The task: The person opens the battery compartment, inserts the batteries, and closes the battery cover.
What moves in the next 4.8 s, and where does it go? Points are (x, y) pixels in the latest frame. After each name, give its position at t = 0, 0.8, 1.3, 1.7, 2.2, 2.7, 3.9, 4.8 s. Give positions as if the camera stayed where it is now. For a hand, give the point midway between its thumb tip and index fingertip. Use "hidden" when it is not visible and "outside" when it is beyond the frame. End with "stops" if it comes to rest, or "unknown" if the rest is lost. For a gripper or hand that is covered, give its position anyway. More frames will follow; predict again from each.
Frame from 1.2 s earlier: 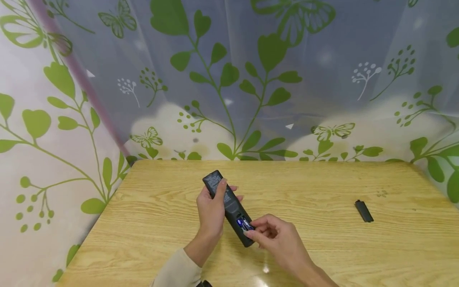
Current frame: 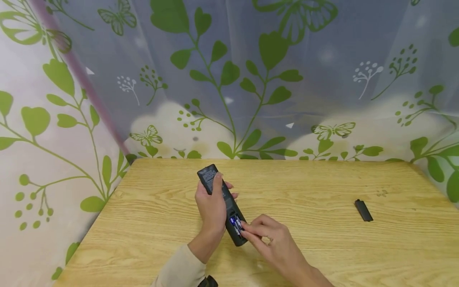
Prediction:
blue and silver battery: (239, 223) (242, 224) (242, 226) (245, 226) (248, 223) (249, 228) (239, 229) (240, 227)

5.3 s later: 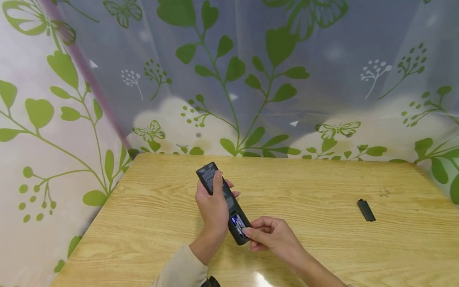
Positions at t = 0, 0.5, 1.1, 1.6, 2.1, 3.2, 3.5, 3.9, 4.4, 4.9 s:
blue and silver battery: (241, 223) (243, 220) (246, 224) (250, 229) (250, 225) (244, 220) (244, 219) (243, 221) stops
right hand: (245, 226) (248, 224) (250, 223) (249, 224) (264, 219) (350, 200) stops

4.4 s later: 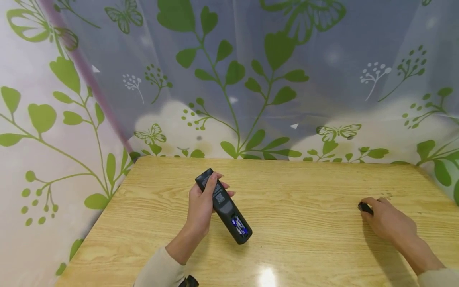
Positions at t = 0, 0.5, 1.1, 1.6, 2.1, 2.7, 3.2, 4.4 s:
black battery cover: (366, 209) (366, 209) (336, 206) (286, 207) (254, 218) (250, 222) (249, 226) (248, 228)
right hand: (355, 204) (353, 205) (325, 197) (279, 200) (250, 216) (246, 218) (244, 220) (244, 216)

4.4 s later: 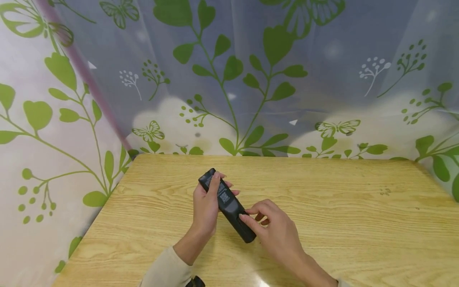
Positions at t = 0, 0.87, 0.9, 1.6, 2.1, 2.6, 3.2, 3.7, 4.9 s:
black remote control: (227, 206) (229, 205) (229, 205) (227, 204) (229, 202) (230, 204) (230, 204) (235, 203) (242, 199)

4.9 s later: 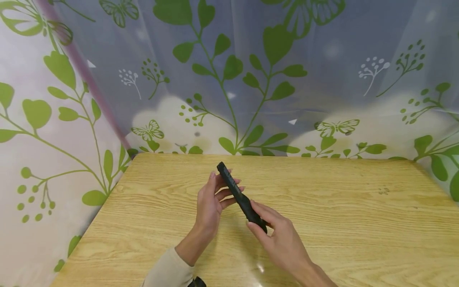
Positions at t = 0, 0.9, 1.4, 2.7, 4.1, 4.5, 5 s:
black remote control: (242, 199) (240, 201) (240, 201) (247, 205) (258, 199) (262, 199) (267, 200)
left hand: (224, 170) (229, 174) (228, 175) (233, 178) (249, 188) (251, 188) (256, 188)
right hand: (247, 209) (245, 208) (246, 210) (255, 205) (265, 201) (268, 201) (273, 202)

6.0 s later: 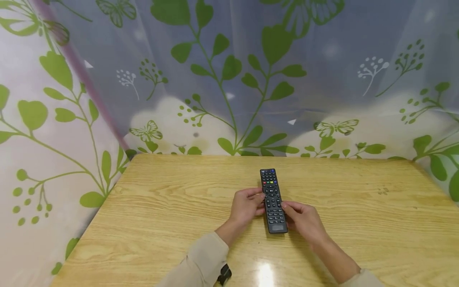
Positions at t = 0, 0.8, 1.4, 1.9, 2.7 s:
left hand: (263, 190) (264, 192) (264, 194) (263, 195) (263, 199)

